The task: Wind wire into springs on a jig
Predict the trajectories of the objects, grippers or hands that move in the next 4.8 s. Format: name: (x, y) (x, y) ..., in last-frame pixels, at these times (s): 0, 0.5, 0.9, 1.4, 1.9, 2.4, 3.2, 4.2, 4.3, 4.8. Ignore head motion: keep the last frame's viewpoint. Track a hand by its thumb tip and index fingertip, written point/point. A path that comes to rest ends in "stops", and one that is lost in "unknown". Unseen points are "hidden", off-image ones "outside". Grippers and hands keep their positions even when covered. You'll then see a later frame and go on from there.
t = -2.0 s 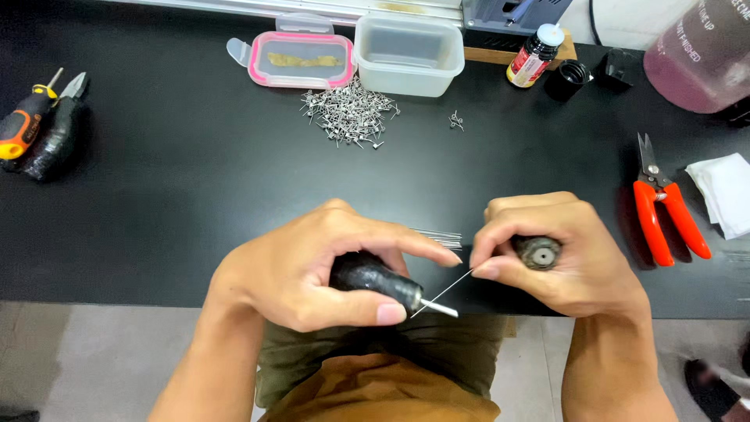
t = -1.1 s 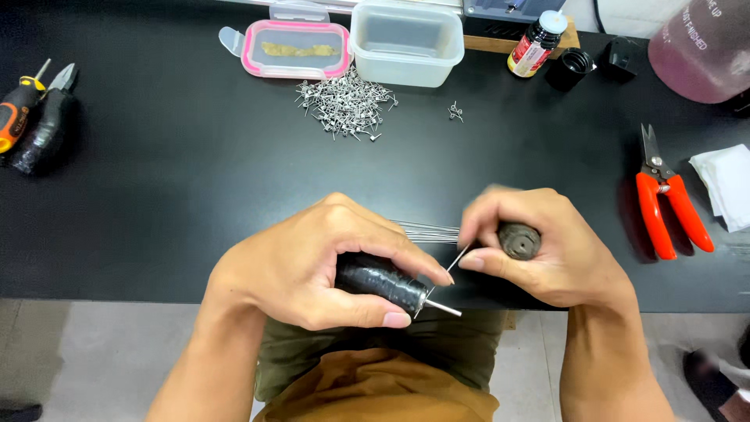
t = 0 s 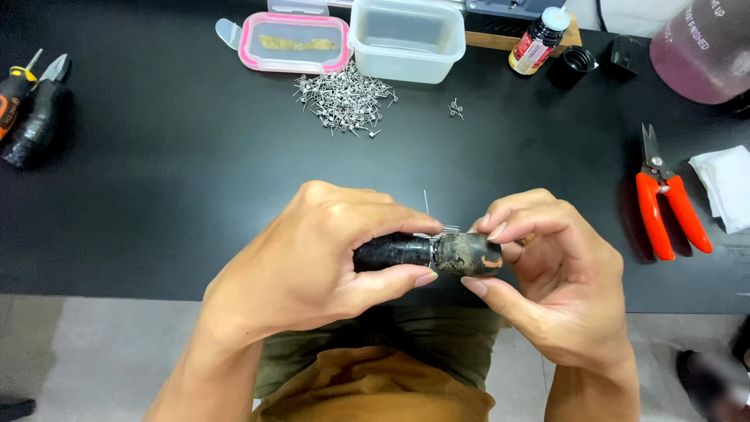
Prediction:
black taped winding jig with metal pin: (394, 252) (425, 267) (422, 255) (419, 250) (412, 246) (408, 249) (379, 243) (316, 204) (319, 206) (327, 208)
gray-brown cylindrical winding tool: (469, 254) (475, 257) (471, 245) (463, 239) (459, 233) (461, 239) (513, 226) (500, 237) stops
thin silver wire piece: (428, 211) (462, 293) (448, 289) (434, 248) (426, 242) (430, 244) (421, 243) hidden hidden hidden
left hand: (430, 276)/(436, 234) (434, 285)/(448, 247) (432, 270)/(447, 237) (414, 272)/(453, 207) (420, 266)/(418, 237) (414, 274)/(438, 189) (407, 264)/(415, 238) (342, 222)/(354, 131) (348, 223)/(362, 138) (356, 231)/(374, 162)
right hand: (468, 282)/(501, 244) (478, 302)/(482, 204) (471, 277)/(472, 225) (495, 196)/(488, 275) (501, 204)/(441, 216) (464, 245)/(458, 243) (473, 214)/(480, 215) (458, 228)/(457, 239) (450, 235)/(454, 233) (442, 241)/(447, 228)

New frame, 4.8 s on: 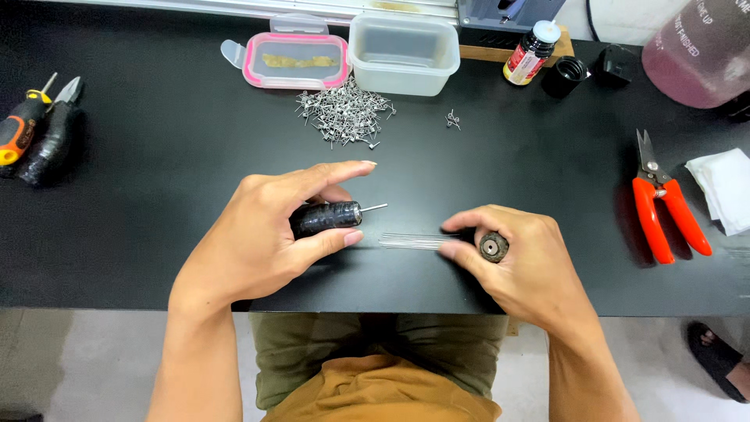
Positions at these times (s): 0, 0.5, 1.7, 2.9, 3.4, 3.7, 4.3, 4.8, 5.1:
black taped winding jig with metal pin: (327, 217) (332, 218) (376, 286) (380, 252) (384, 255) (393, 261) (416, 259) (414, 256) (407, 253)
gray-brown cylindrical winding tool: (493, 246) (495, 242) (516, 245) (458, 253) (459, 256) (462, 260) (462, 247) (460, 246) (453, 236)
thin silver wire piece: hidden (419, 233) (432, 287) (425, 217) (420, 220) (427, 262) (431, 280) (436, 278) (429, 264)
left hand: (355, 238)/(371, 172) (360, 239)/(374, 182) (400, 325)/(440, 284) (418, 277)/(426, 232) (419, 275)/(425, 239) (424, 288)/(427, 244) (421, 275)/(444, 234) (417, 274)/(440, 210) (417, 271)/(412, 248)
right hand: (440, 247)/(445, 235) (450, 235)/(453, 244) (452, 256)/(462, 265) (461, 280)/(474, 269) (455, 282)/(486, 247) (464, 278)/(475, 241) (501, 223)/(445, 228) (456, 269)/(455, 235) (454, 281)/(455, 208)

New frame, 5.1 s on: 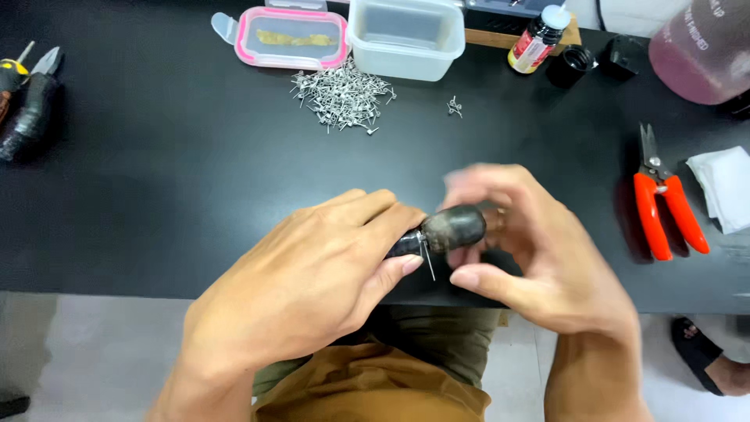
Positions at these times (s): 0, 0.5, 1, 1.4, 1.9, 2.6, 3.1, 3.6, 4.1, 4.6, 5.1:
black taped winding jig with metal pin: (405, 245) (402, 249) (382, 255) (376, 250) (357, 235) (347, 198) (345, 175) (324, 169) (318, 201) (321, 206) (353, 256)
gray-brown cylindrical winding tool: (454, 229) (451, 237) (496, 235) (517, 219) (516, 221) (509, 226) (510, 227) (505, 228) (488, 238) (488, 237) (551, 232)
thin silver wire piece: (428, 257) (419, 248) (420, 248) (413, 248) (397, 235) hidden hidden hidden hidden hidden hidden
thin silver wire piece: hidden hidden hidden hidden hidden hidden hidden hidden hidden (413, 227) (443, 261)
left hand: (416, 264)/(411, 240) (413, 269)/(426, 243) (412, 290)/(429, 178) (407, 271)/(415, 233) (384, 257)/(391, 227) (364, 215)/(364, 184) (363, 189)/(360, 162) (343, 183)/(338, 152) (344, 210)/(349, 180) (350, 216)/(352, 191) (381, 286)/(432, 242)
right hand: (453, 275)/(456, 199) (439, 260)/(433, 225) (480, 261)/(508, 216) (475, 208)/(486, 201) (476, 210)/(483, 213) (470, 216)/(476, 222) (471, 219)/(480, 226) (468, 219)/(471, 223) (439, 236)/(443, 235) (446, 228)/(448, 236) (471, 236)/(490, 249)

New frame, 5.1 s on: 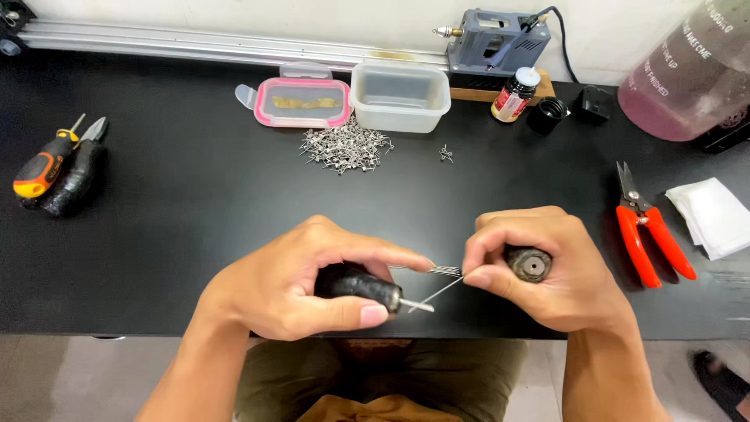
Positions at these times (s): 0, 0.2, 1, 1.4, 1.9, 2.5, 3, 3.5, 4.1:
black taped winding jig with metal pin: (360, 288) (364, 296) (373, 301) (373, 302) (376, 285) (389, 275) (397, 280) (426, 284) (415, 279)
gray-brown cylindrical winding tool: (529, 263) (510, 263) (500, 264) (497, 266) (472, 245) (473, 273) (463, 278) (467, 280) (459, 268)
thin silver wire piece: (438, 292) (426, 298) (426, 298) (426, 299) (429, 252) (429, 235) (419, 249) (441, 283) (437, 300)
left hand: (384, 313)/(427, 274) (386, 327)/(435, 279) (396, 337)/(431, 299) (396, 342)/(430, 301) (404, 311)/(430, 275) (425, 298)/(432, 252) (428, 303)/(431, 261) (423, 313)/(465, 201) (424, 297)/(419, 274)
right hand: (461, 269)/(479, 280) (446, 274)/(468, 284) (441, 278)/(456, 284) (440, 280)/(455, 286) (480, 231)/(459, 218) (462, 298)/(485, 273) (461, 304)/(479, 266) (496, 249)/(466, 301) (456, 298)/(456, 251)

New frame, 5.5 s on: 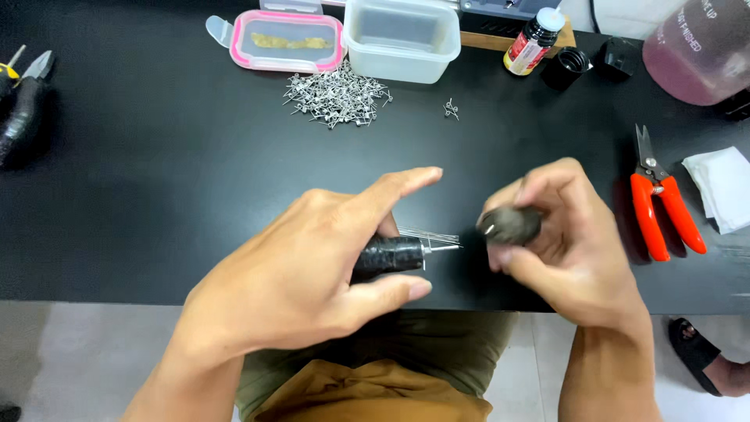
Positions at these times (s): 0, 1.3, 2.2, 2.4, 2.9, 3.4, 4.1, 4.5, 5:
black taped winding jig with metal pin: (389, 256) (290, 179) (365, 270) (371, 275) (372, 279) (371, 280) (376, 244) (379, 246) (397, 256)
gray-brown cylindrical winding tool: (510, 226) (499, 239) (534, 246) (525, 238) (522, 238) (519, 241) (483, 249) (459, 248) (464, 253)
thin silver wire piece: hidden hidden (434, 284) (435, 277) (432, 278) (429, 280) (428, 207) (422, 208) (430, 296)
left hand: (422, 290)/(438, 173) (315, 191)/(297, 74) (388, 302)/(445, 248) (397, 309)/(452, 253) (397, 320)/(438, 278) (397, 320)/(435, 281) (418, 275)/(429, 226) (419, 269)/(425, 225) (423, 283)/(433, 237)
right hand: (496, 250)/(529, 206) (444, 240)/(450, 222) (461, 252)/(479, 266) (454, 249)/(472, 257) (456, 247)/(468, 259) (453, 249)/(465, 260) (464, 278)/(502, 244) (458, 274)/(487, 239) (483, 238)/(474, 246)

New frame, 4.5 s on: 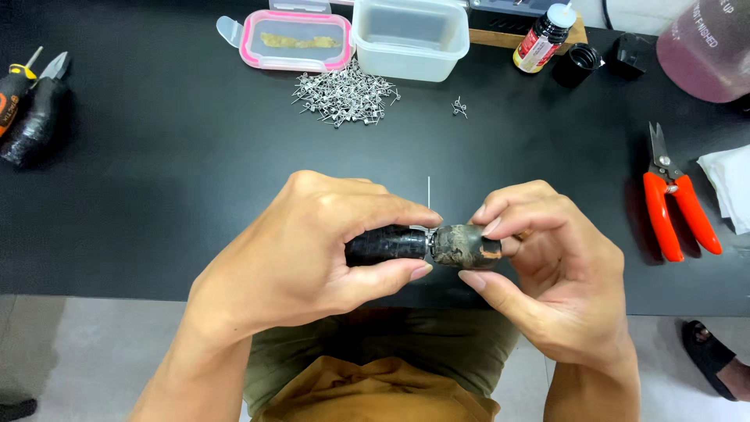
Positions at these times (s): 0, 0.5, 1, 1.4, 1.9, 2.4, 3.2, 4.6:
black taped winding jig with metal pin: (387, 245) (404, 255) (431, 252) (423, 247) (417, 247) (415, 249) (388, 251) (332, 210)
gray-brown cylindrical winding tool: (466, 247) (471, 253) (475, 242) (469, 235) (467, 238) (459, 239) (531, 224) (528, 229)
thin silver wire piece: (429, 207) (437, 295) (443, 251) (436, 244) (441, 263) (432, 247) (424, 250) hidden
left hand: (426, 268)/(432, 225) (430, 283)/(440, 236) (427, 273)/(462, 225) (428, 265)/(440, 228) (427, 268)/(437, 233) (414, 274)/(443, 156) (417, 271)/(427, 226) (365, 235)/(389, 186)
right hand: (465, 274)/(494, 238) (491, 238)/(482, 246) (524, 202)/(486, 278) (511, 208)/(454, 223) (463, 261)/(461, 223) (482, 206)/(495, 267) (485, 213)/(497, 206) (472, 219)/(476, 231)

